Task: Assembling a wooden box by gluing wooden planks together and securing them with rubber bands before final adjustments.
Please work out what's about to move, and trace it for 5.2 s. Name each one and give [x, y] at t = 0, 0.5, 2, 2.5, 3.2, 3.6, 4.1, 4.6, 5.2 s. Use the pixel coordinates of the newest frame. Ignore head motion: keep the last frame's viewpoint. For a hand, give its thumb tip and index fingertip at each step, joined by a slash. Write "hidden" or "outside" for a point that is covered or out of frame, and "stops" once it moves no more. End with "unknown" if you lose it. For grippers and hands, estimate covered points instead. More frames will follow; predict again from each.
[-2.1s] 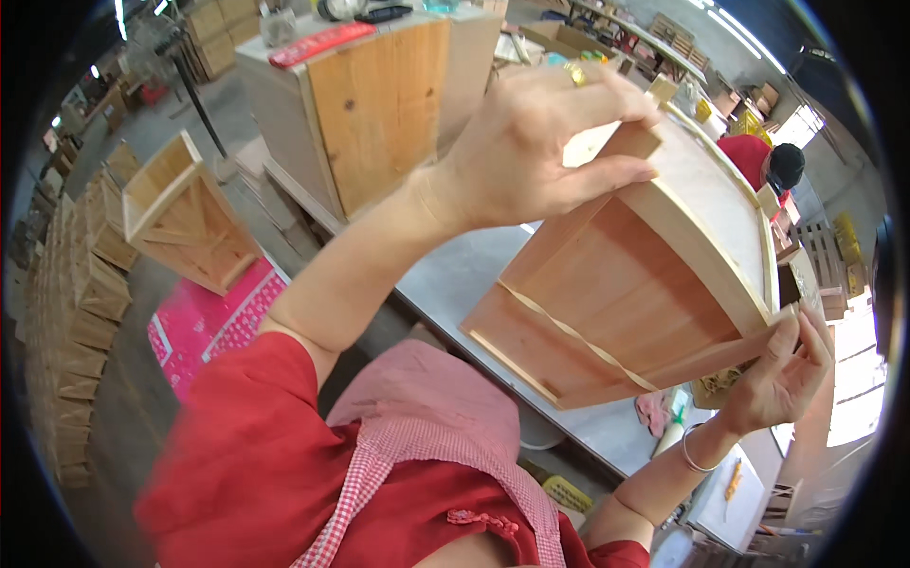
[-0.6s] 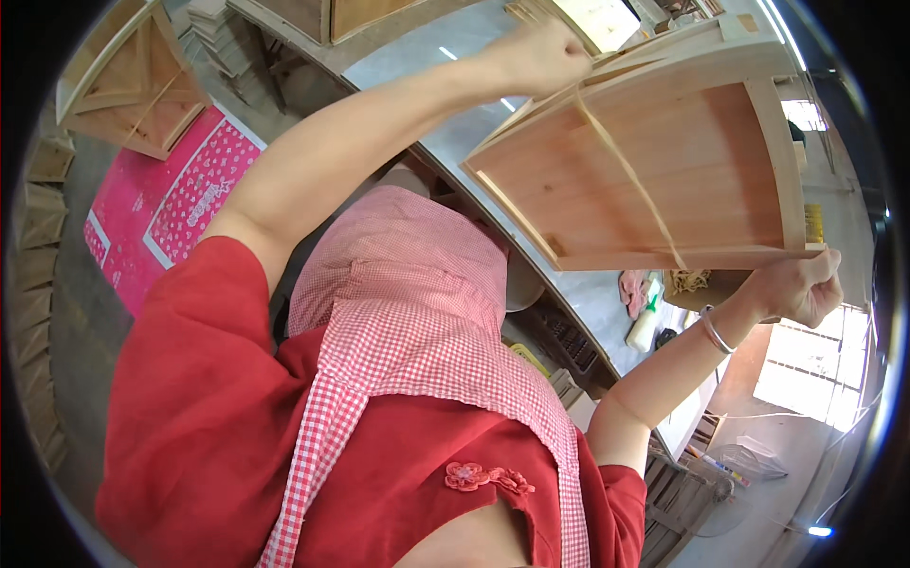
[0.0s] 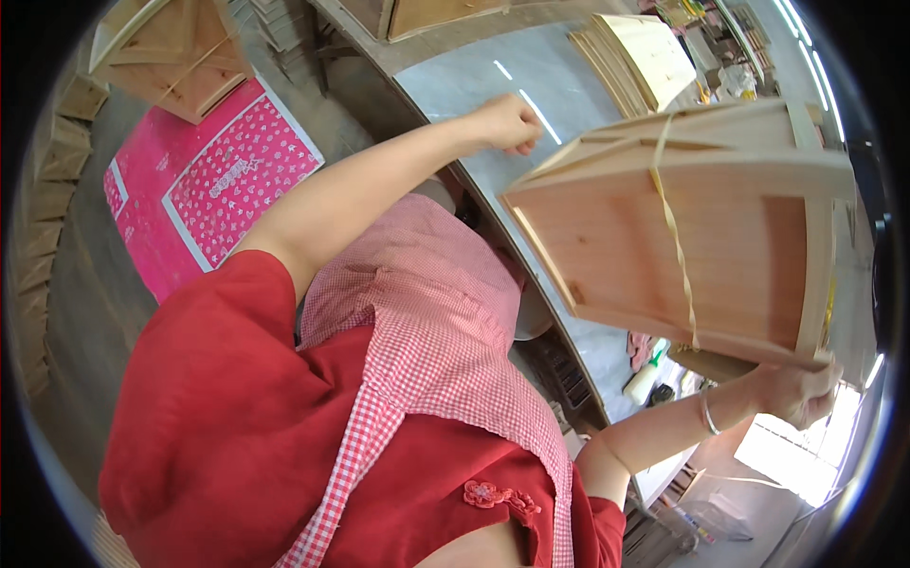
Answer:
wooden box with cross braces and rubber band: [682, 234] [692, 218] [675, 240] [673, 256] [760, 210] [807, 164] [808, 211] [829, 196] [798, 214]
left hand: [542, 133]/[538, 139] [567, 156]/[558, 158] [516, 172]/[542, 153] [507, 168]/[523, 164] [820, 208]/[834, 193] [812, 204]/[829, 200] [819, 143]/[815, 149] [802, 115]/[782, 99] [797, 109]/[780, 130]
right hand: [835, 364]/[824, 364] [833, 381]/[823, 383] [823, 396]/[815, 402] [829, 378]/[820, 382] [810, 394]/[809, 385] [797, 390]/[791, 390] [807, 361]/[801, 375] [827, 311]/[831, 291] [815, 256]/[804, 266]

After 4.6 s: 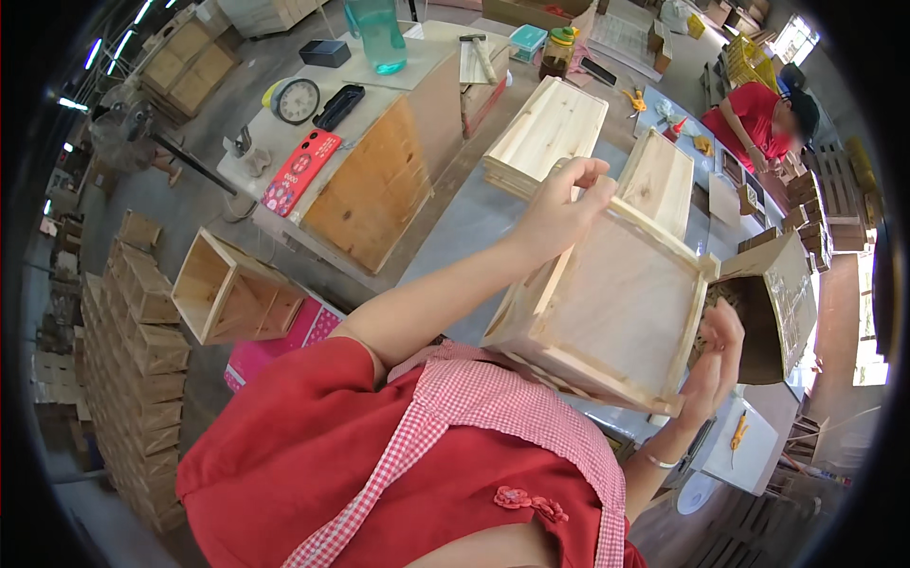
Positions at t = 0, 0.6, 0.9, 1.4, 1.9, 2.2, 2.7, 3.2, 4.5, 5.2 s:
wooden box with cross braces and rubber band: [604, 305] [600, 318] [600, 325] [616, 324] [628, 187] stops
left hand: [610, 192]/[603, 172] [615, 175]/[613, 207] [619, 178]/[616, 211] [662, 189]/[653, 210] [449, 218]/[453, 202] [377, 174]/[378, 156] [376, 196]/[380, 168] stops
right hand: [717, 342]/[720, 320] [718, 275]/[708, 292] [719, 273]/[708, 290] [744, 270]/[736, 291] [695, 83]/[708, 88] [536, 42]/[550, 51] [476, 77]/[485, 94] [467, 71]/[470, 89] [468, 69]/[467, 79] [459, 70]/[465, 80]

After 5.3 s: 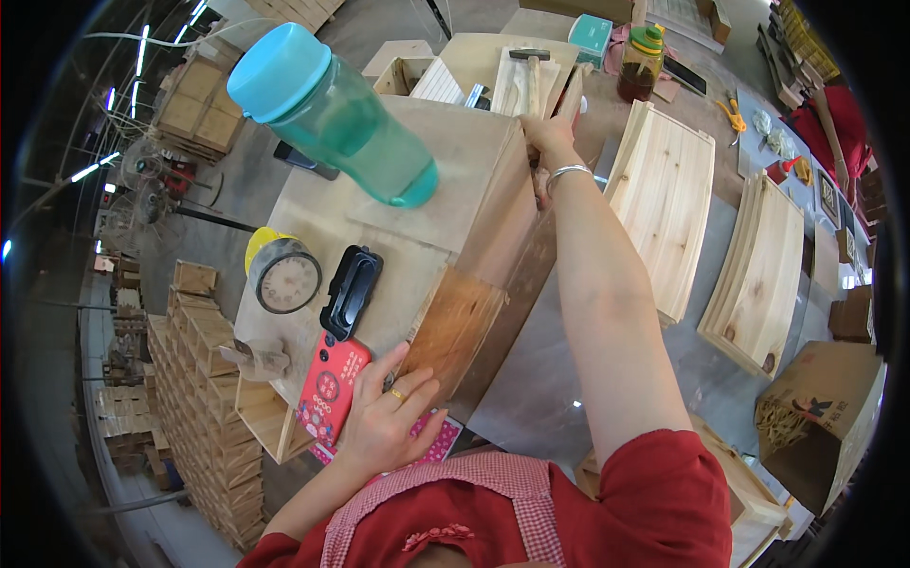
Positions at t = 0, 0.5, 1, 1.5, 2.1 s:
hammer with wooden handle: [533, 82] [544, 86] [555, 92] [547, 62] [553, 73]
right hand: [519, 120]/[534, 130] [530, 124]/[550, 131] [544, 134]/[554, 140] [527, 96]/[534, 70] [472, 101]/[456, 97]

